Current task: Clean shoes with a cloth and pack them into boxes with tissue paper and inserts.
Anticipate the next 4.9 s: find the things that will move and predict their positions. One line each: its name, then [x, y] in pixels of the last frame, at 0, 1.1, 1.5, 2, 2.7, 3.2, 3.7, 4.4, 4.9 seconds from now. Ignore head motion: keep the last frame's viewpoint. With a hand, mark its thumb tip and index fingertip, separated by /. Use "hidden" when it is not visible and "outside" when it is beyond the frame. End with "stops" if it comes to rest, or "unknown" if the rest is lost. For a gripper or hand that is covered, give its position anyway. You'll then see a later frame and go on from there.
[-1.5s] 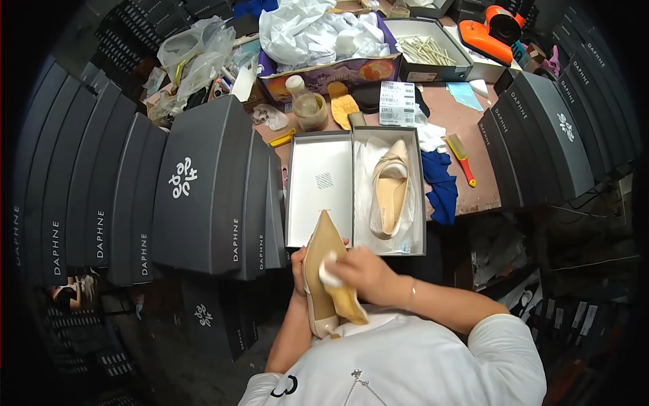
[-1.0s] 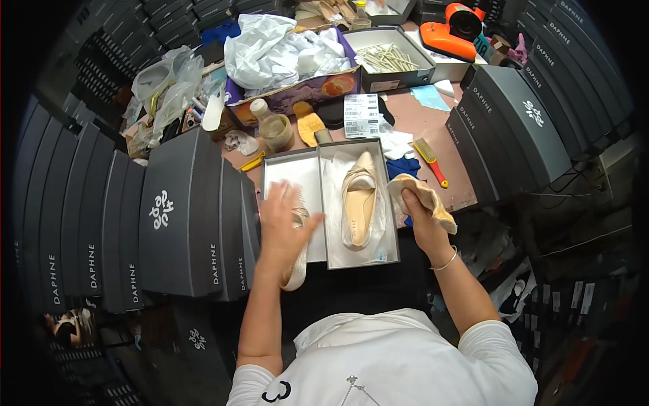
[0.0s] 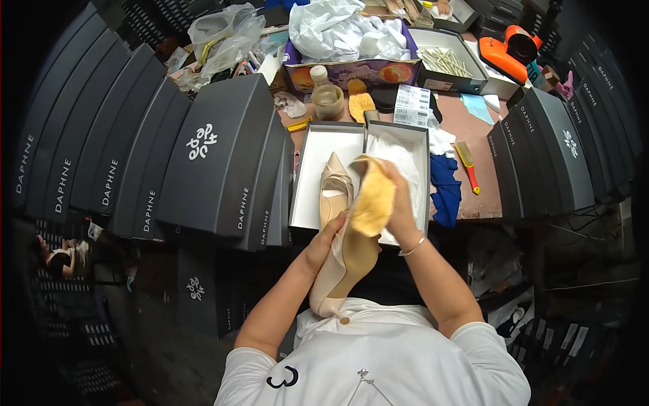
beige pointed high-heel shoe: [335, 195] [335, 195] [335, 195] [335, 195] [335, 195] [335, 195] [335, 195] [335, 195] [333, 211]
beige pointed high-heel shoe: [347, 259] [338, 280] [347, 262] [337, 256] [326, 220] [328, 257] [341, 230] [397, 182] [396, 204]
yellow and white cleaning cloth pad: [372, 196] [357, 244] [363, 306] [344, 306] [363, 208] [359, 218] [378, 206] [431, 142] [431, 142]
left hand: [337, 216]/[366, 218] [331, 228]/[355, 221] [329, 232]/[365, 218] [320, 231]/[356, 216] [314, 155]/[347, 148] [328, 179]/[358, 180] [327, 181]/[361, 177] [317, 178]/[305, 155] [324, 212]/[310, 198]
right hand: [368, 183]/[370, 160] [355, 285]/[349, 274] [374, 287]/[367, 273] [355, 283]/[347, 270] [361, 203]/[350, 185] [362, 202]/[352, 186] [389, 186]/[379, 169] [403, 243]/[391, 220] [407, 253]/[395, 239]

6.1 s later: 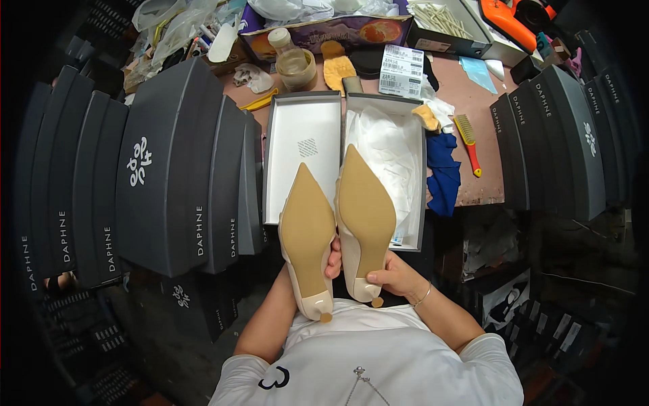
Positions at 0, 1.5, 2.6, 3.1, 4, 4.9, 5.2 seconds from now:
beige pointed high-heel shoe: [307, 239] [304, 217] [499, 197] [488, 230] [427, 226] hidden hidden
beige pointed high-heel shoe: [364, 221] [494, 147] stops
white shoe wrapping bag: [390, 167] [390, 167] [381, 164] [389, 171] [383, 149] [399, 212] [404, 170]
left hand: [309, 227]/[332, 246] [304, 211]/[294, 182] [379, 178]/[375, 164] [378, 142]/[371, 136] [353, 171]/[353, 160] [320, 125]/[314, 109] [319, 184]/[323, 147]
right hand: [367, 276]/[349, 256] [458, 176]/[475, 134] [492, 255]/[475, 222] [504, 306]/[480, 268] [498, 240]/[443, 219] [431, 267]/[427, 219] [419, 250]/[423, 216]

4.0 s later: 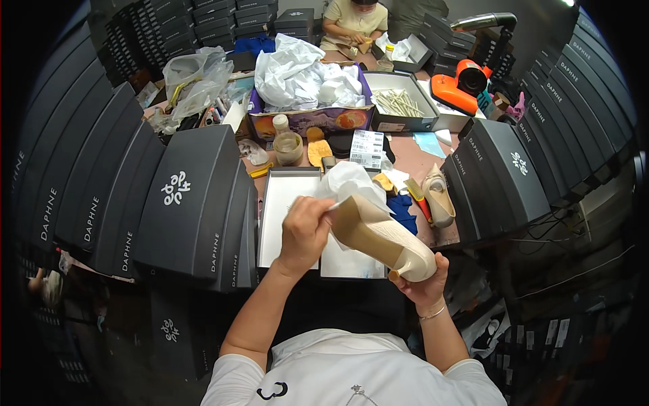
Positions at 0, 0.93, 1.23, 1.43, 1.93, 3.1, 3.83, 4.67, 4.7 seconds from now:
white shoe wrapping bag: [350, 193] [364, 240] [365, 215] [366, 207] [432, 172] [406, 174] stops
translucent tissue paper sheet: hidden hidden hidden hidden [356, 225] [398, 201] [403, 207] stops
left hand: [332, 211]/[332, 204] [309, 186]/[303, 177] [309, 220]/[310, 202] [358, 275]/[366, 277] [350, 233]/[349, 217] [353, 169]/[356, 170] [319, 201]/[324, 203] [332, 221]/[322, 211] [333, 219]/[324, 209]
right hand: [445, 252]/[399, 246] [397, 284]/[389, 253] [387, 279]/[387, 254] [364, 280]/[361, 263] [420, 197]/[418, 186] [404, 207]/[398, 203] [437, 210]/[443, 188] [381, 229]/[387, 214] [384, 226]/[388, 215]

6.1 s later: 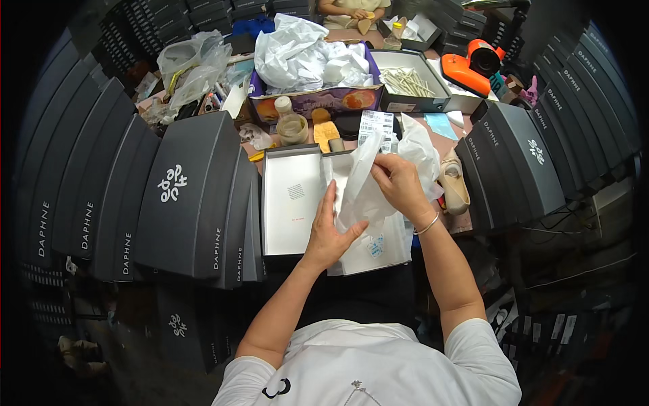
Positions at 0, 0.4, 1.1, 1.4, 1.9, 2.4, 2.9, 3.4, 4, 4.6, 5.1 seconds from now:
beige pointed high-heel shoe: [453, 183] [453, 183] [453, 183] [458, 183] [417, 282] [389, 234] hidden hidden hidden hidden hidden
white shoe wrapping bag: [365, 188] [342, 209] [356, 207] [372, 213] [377, 210] [344, 198] [356, 199] [341, 214] [337, 208] [318, 209] [324, 199]
left hand: [356, 216]/[334, 190] [315, 207]/[325, 202] [307, 226]/[309, 217] [341, 216]/[331, 215] [352, 198]/[351, 190] [343, 207]/[344, 192] [363, 275]/[370, 265] [266, 199]/[270, 190] [319, 259]/[337, 255] [283, 238]/[314, 230] [281, 249]/[313, 239]
right hand: [371, 169]/[372, 163] [358, 215]/[360, 173] [424, 217]/[440, 189] [451, 206]/[461, 189] [465, 301]/[442, 283] [443, 240]/[409, 237] [396, 247]/[384, 215] [390, 271]/[384, 243] [352, 265]/[344, 246] [343, 279]/[320, 253] [314, 296]/[301, 280]

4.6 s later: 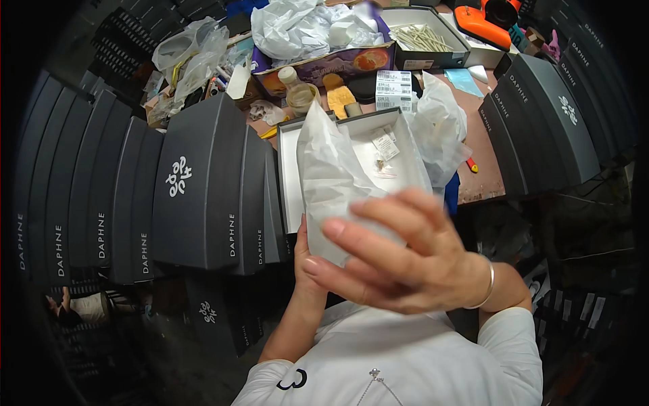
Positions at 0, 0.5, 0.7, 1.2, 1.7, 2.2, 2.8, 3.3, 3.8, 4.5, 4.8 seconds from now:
white shoe wrapping bag: [439, 127] [439, 127] [439, 127] [439, 127] [439, 127] [439, 127] [439, 127] [440, 116] [468, 44] [368, 217] [380, 170]
white shoe wrapping bag: [335, 183] [337, 172] [340, 197] [447, 134] [373, 186] [375, 180] [377, 187] [373, 191] [380, 199] stops
translucent tissue paper sheet: [428, 162] [428, 162] [428, 162] [427, 166] [426, 170] [444, 177] stops
left hand: [301, 217]/[334, 204] [299, 228]/[333, 214] [295, 231]/[324, 218] [406, 264]/[401, 238] [354, 234]/[356, 235] [354, 246]/[353, 232] [398, 213]/[379, 197] [396, 209]/[382, 194] [363, 135]/[374, 132] [322, 216]/[312, 171] [381, 166]/[364, 148]
right hand: [359, 264]/[326, 239] [325, 286]/[308, 270] [366, 293]/[358, 283] [451, 154]/[435, 139] [384, 216]/[392, 201] [376, 176]/[371, 172] [448, 121]/[453, 101] [437, 99]/[436, 99] outside [423, 261]/[416, 205] [393, 209]/[408, 172]

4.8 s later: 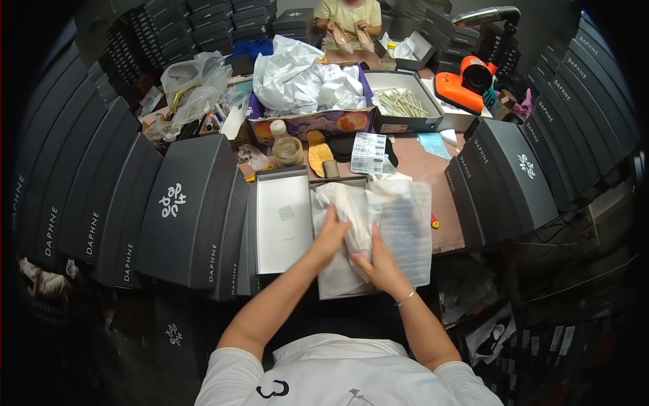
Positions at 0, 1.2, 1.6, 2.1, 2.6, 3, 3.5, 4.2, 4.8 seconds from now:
gray shoebox base with white interior: [345, 239] [345, 239] [369, 246] [348, 223] [514, 162] [509, 155] [509, 155] hidden hidden
gray Daphne shoebox lid: [283, 220] [275, 185] [369, 237] [346, 226] [546, 161] [544, 155] stops
translucent tissue paper sheet: [404, 231] [354, 235] hidden hidden hidden hidden hidden hidden hidden
gray Daphne shoebox lid: [184, 207] [184, 207] [184, 207] [184, 207] [184, 207] [205, 201] [281, 209] [206, 164] [193, 220]
gray shoebox base with white interior: hidden hidden hidden hidden hidden [214, 219] [278, 229] [340, 230] [340, 230]
cream pointed high-heel shoe: hidden hidden hidden hidden hidden hidden hidden [351, 223] [360, 197]
left hand: [354, 219]/[340, 202] [256, 247]/[272, 228] [343, 259]/[329, 238] [317, 233]/[338, 225] [430, 231]/[433, 177] [167, 204]/[150, 196] [245, 236]/[233, 216] [194, 230]/[187, 197] [277, 239]/[269, 215]
right hand: [360, 258]/[377, 226] [350, 247]/[349, 215] [389, 232]/[392, 232] [367, 233]/[388, 197] [528, 163]/[540, 156] [269, 245]/[267, 210] [309, 240]/[314, 212] [351, 216]/[355, 178] [373, 192]/[369, 176]

